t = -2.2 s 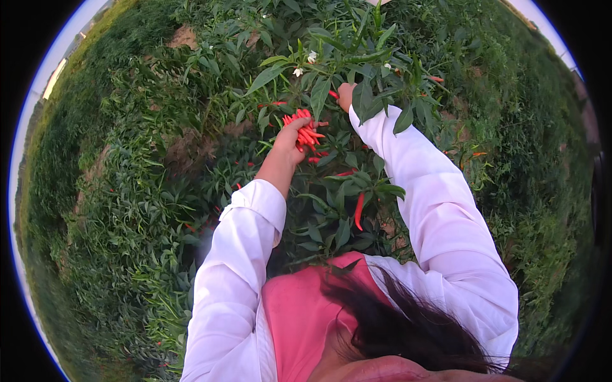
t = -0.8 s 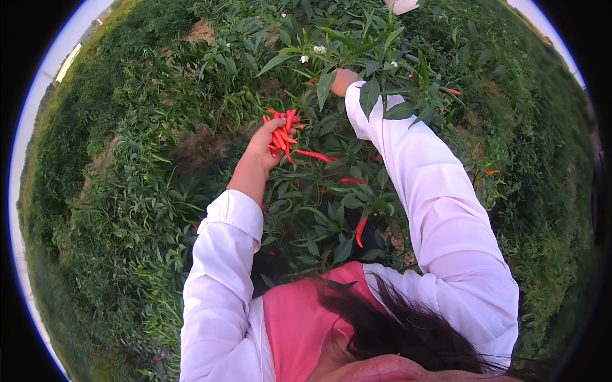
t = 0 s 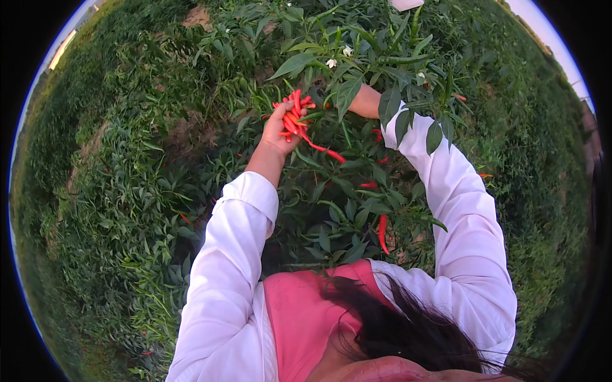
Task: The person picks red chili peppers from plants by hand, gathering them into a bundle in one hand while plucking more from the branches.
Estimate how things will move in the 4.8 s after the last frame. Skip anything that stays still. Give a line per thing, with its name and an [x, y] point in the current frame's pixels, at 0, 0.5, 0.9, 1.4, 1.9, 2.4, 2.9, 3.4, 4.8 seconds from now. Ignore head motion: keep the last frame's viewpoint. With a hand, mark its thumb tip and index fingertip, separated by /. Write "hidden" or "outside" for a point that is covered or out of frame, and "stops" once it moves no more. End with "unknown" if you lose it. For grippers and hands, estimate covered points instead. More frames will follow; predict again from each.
bunch of red chili peppers: [295, 115] [279, 108] [143, 298] outside hidden hidden hidden hidden hidden
left hand: [290, 102]/[301, 99] [271, 94]/[281, 88] [128, 297]/[130, 274] outside outside [112, 352]/[99, 342] [338, 155]/[337, 148] [338, 182]/[337, 178] [354, 142]/[344, 138]
right hand: [338, 104]/[332, 96] [351, 91]/[350, 83] [381, 130]/[371, 123] [378, 124]/[368, 118] [377, 133]/[370, 123] [418, 181]/[405, 163] [348, 171]/[345, 162] [358, 184]/[362, 177] [365, 155]/[362, 144]

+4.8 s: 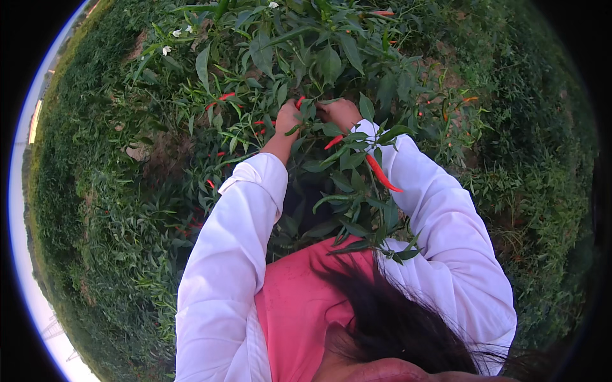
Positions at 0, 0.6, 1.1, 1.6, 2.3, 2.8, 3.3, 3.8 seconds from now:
bunch of red chili peppers: [299, 102] [273, 99] [330, 126] [325, 149] [312, 139] [296, 127] [287, 147] [320, 181]
left hand: [307, 106]/[298, 105] [282, 101]/[279, 102] [335, 131]/[330, 129] [327, 154]/[318, 147] [306, 143]/[305, 137] [299, 138]/[297, 134] [300, 147]/[308, 131] [327, 190]/[326, 168]
right hand: [318, 115]/[313, 105] [331, 100]/[326, 94] [343, 143]/[339, 133] [333, 148]/[326, 142] [330, 136]/[322, 133] [318, 131]/[319, 126] [368, 155]/[366, 142] [343, 165]/[343, 155]

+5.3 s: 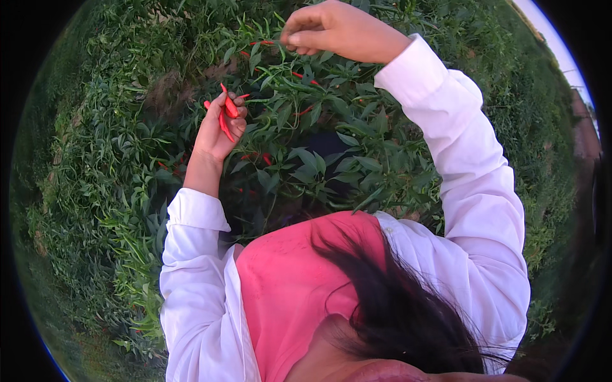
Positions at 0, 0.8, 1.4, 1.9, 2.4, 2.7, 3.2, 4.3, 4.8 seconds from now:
bunch of red chili peppers: [227, 111] [296, 97] [323, 83] [321, 86] [264, 81] [268, 86] [280, 78] [278, 40] [268, 40]
left hand: [224, 95]/[231, 98] [304, 101]/[306, 103] [331, 82]/[324, 86] [328, 81]/[322, 83] [279, 80]/[271, 79] [280, 88]/[275, 89] [291, 77]/[285, 83] [287, 41]/[289, 46] [283, 34]/[280, 40]
right hand: [302, 42]/[294, 42] [332, 104]/[332, 102] [337, 104]/[339, 103] [337, 101]/[340, 98] [308, 86]/[298, 79] [305, 83]/[304, 80] [309, 88]/[309, 84] [297, 41]/[297, 39] [295, 45]/[298, 45]

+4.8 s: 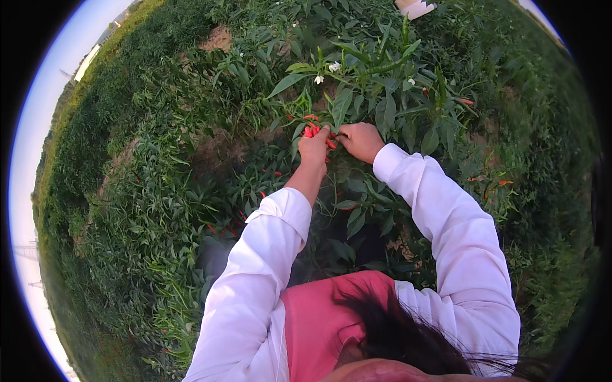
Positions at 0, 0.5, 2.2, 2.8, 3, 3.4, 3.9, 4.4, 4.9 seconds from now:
bunch of red chili peppers: [315, 133] [310, 141] [207, 242] [256, 245] [255, 242] [252, 234] stops
left hand: [328, 126]/[326, 132] [320, 130]/[320, 137] [191, 222]/[195, 220] [245, 233]/[251, 233] [246, 232]/[253, 233] [243, 227]/[250, 227] stops
right hand: [340, 139]/[343, 138] [331, 137]/[333, 138] [200, 380]/[193, 366] [273, 157]/[274, 159] [312, 140]/[314, 138] [310, 132]/[313, 131] [302, 135]/[302, 135] [307, 159]/[305, 158] [316, 142]/[318, 138]

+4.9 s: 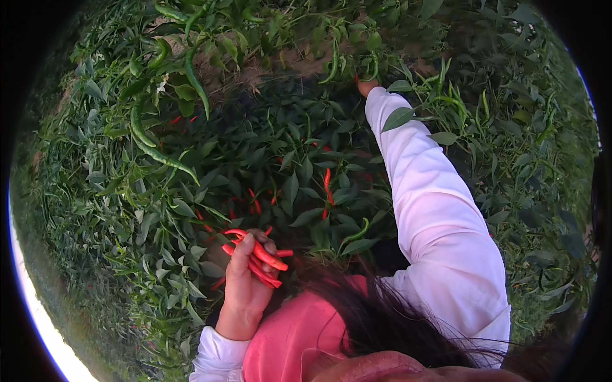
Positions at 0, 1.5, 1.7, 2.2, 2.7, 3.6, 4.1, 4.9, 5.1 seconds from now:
bunch of red chili peppers: [257, 256] [237, 272] [232, 269] [255, 274] [271, 314] outside hidden hidden hidden
left hand: [244, 235]/[259, 238] [220, 253]/[236, 249] [212, 250]/[225, 244] [236, 264]/[250, 253] [246, 314]/[259, 303] outside [238, 372]/[238, 373] [341, 306]/[347, 277] [331, 316]/[350, 304]
right hand: [357, 78]/[359, 74] [327, 99]/[327, 93] [308, 97]/[312, 88] [231, 236]/[219, 234] [240, 302]/[234, 293] [296, 274]/[275, 265] [308, 320]/[286, 307] [362, 304]/[349, 290] [382, 297]/[373, 286]

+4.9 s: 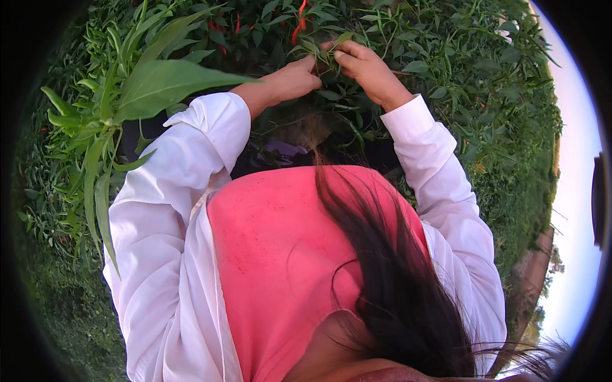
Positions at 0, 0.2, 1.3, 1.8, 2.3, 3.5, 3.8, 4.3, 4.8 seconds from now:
bunch of red chili peppers: hidden hidden [315, 79] [315, 63] [324, 54] [335, 42] [281, 59] [290, 45] [296, 50]
left hand: [312, 81]/[320, 60] [293, 114]/[315, 104] [307, 154]/[324, 137] [316, 150]/[324, 141] [315, 150]/[323, 140] [316, 151]/[325, 139] [314, 150]/[323, 136] [324, 145]/[333, 131] [316, 148]/[326, 135]
right hand: [341, 51]/[329, 45] [357, 55]/[348, 49] [321, 72]/[310, 68] [310, 63]/[309, 59] [311, 64]/[316, 63] [328, 49]/[332, 54] [278, 59]/[273, 70] [283, 52]/[292, 47] [289, 58]/[293, 56]

